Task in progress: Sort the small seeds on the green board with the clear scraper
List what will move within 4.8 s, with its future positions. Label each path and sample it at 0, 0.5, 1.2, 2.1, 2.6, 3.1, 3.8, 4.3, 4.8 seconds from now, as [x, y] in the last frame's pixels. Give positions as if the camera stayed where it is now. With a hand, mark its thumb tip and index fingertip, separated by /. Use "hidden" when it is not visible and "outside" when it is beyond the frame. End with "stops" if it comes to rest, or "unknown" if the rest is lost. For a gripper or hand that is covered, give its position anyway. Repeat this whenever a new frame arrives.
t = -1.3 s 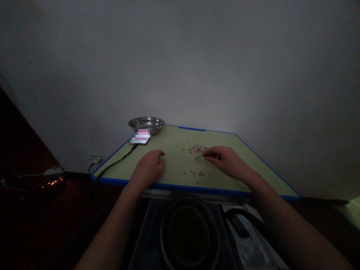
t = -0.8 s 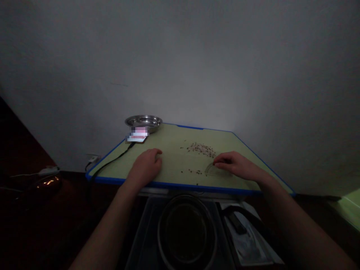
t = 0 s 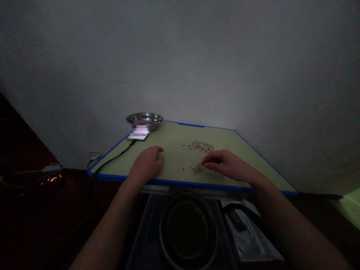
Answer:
clear plastic scraper: [200, 167] [206, 162] [205, 169] [204, 166] [203, 172] [204, 168] [203, 171] [204, 172] [201, 175]
right hand: [205, 166]/[203, 168] [211, 159]/[208, 161] [211, 167]/[209, 169] [210, 163]/[207, 165] [208, 169]/[206, 170] [210, 164]/[207, 166] [208, 167]/[206, 170] [209, 168]/[207, 170] [206, 170]/[203, 172]

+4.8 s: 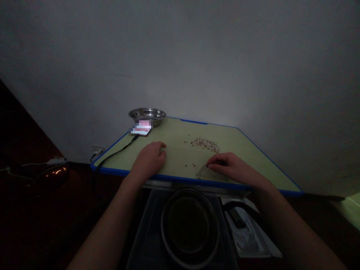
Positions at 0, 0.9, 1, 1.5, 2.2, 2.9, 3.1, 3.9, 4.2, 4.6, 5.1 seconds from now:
clear plastic scraper: [204, 172] [206, 166] [207, 166] [205, 162] [204, 162] [203, 166] [205, 165] [204, 170] [205, 172] [206, 170] [204, 161]
right hand: [209, 167]/[206, 169] [211, 163]/[208, 165] [212, 161]/[209, 163] [212, 158]/[208, 160] [210, 158]/[207, 161] [208, 162]/[204, 164] [211, 160]/[207, 163] [209, 164]/[206, 166] [211, 166]/[207, 169] [213, 165]/[208, 167] [210, 157]/[206, 159]

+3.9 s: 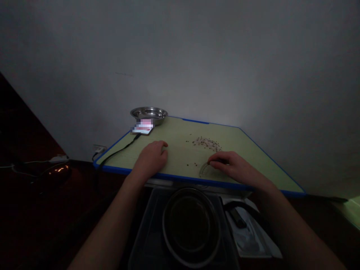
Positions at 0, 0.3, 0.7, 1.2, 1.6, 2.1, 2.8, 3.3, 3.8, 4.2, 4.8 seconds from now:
clear plastic scraper: [205, 170] [206, 171] [208, 169] [205, 160] [205, 165] [205, 170] [198, 167] [203, 160] [197, 157] [189, 155] [189, 160]
right hand: [211, 163]/[207, 165] [213, 165]/[209, 168] [214, 164]/[210, 166] [212, 156]/[208, 158] [211, 161]/[206, 163] [210, 164]/[206, 167] [205, 163]/[200, 164] [209, 155]/[206, 157] [203, 153]/[199, 155] [194, 152]/[190, 152] [196, 157]/[192, 158]

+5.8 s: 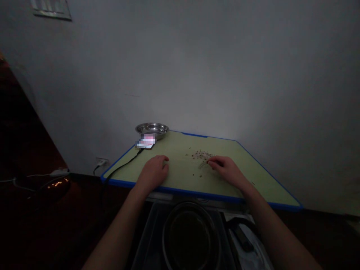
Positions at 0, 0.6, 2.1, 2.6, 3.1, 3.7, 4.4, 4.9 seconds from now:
clear plastic scraper: [204, 164] [202, 169] [206, 177] [212, 180] [207, 177] [211, 174] [201, 183] [201, 174]
right hand: [209, 163]/[206, 165] [207, 165]/[203, 166] [211, 170]/[209, 175] [217, 173]/[215, 178] [212, 171]/[210, 176] [216, 170]/[214, 173] [206, 177]/[204, 182] [206, 169]/[204, 173]

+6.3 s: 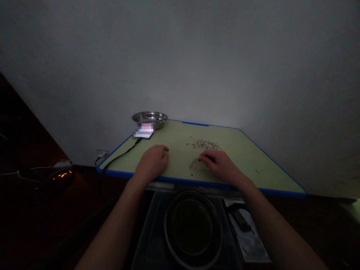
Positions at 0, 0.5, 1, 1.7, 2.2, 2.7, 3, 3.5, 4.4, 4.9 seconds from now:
clear plastic scraper: [196, 164] [197, 165] [189, 158] [211, 161] [207, 141] [203, 142] [216, 145] [216, 141] [198, 137] [183, 139]
small dark seeds: [206, 145] [206, 145] [206, 145] [206, 145] [206, 145] [207, 144] [208, 144] [208, 144] [201, 144] [198, 144]
right hand: [201, 158]/[199, 163] [203, 159]/[202, 164] [191, 152]/[193, 154] [218, 159]/[218, 160] [211, 140]/[210, 141] [208, 142]/[206, 142] [220, 145]/[219, 147] [219, 140]/[217, 142] [198, 134]/[200, 131] [188, 140]/[188, 142]

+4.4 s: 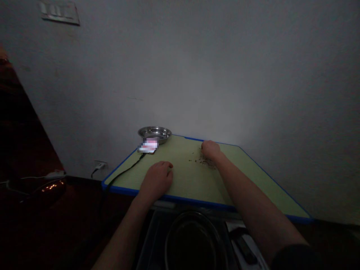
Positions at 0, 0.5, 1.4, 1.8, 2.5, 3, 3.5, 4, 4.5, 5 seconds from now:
clear plastic scraper: [200, 153] [187, 155] [190, 166] [206, 163] [204, 172] [215, 162] [212, 176] [194, 170] [216, 182] [196, 187]
small dark seeds: [205, 161] [203, 163] [201, 171] [211, 173] [216, 169] [211, 165] [224, 165] stops
right hand: [201, 151]/[202, 147] [192, 156]/[191, 158] [198, 166]/[194, 169] [213, 165]/[206, 164] [213, 170]/[206, 168] [221, 163]/[216, 162] [219, 177]/[215, 176] [199, 167]/[195, 168] [221, 177]/[217, 178] [203, 183]/[197, 184]

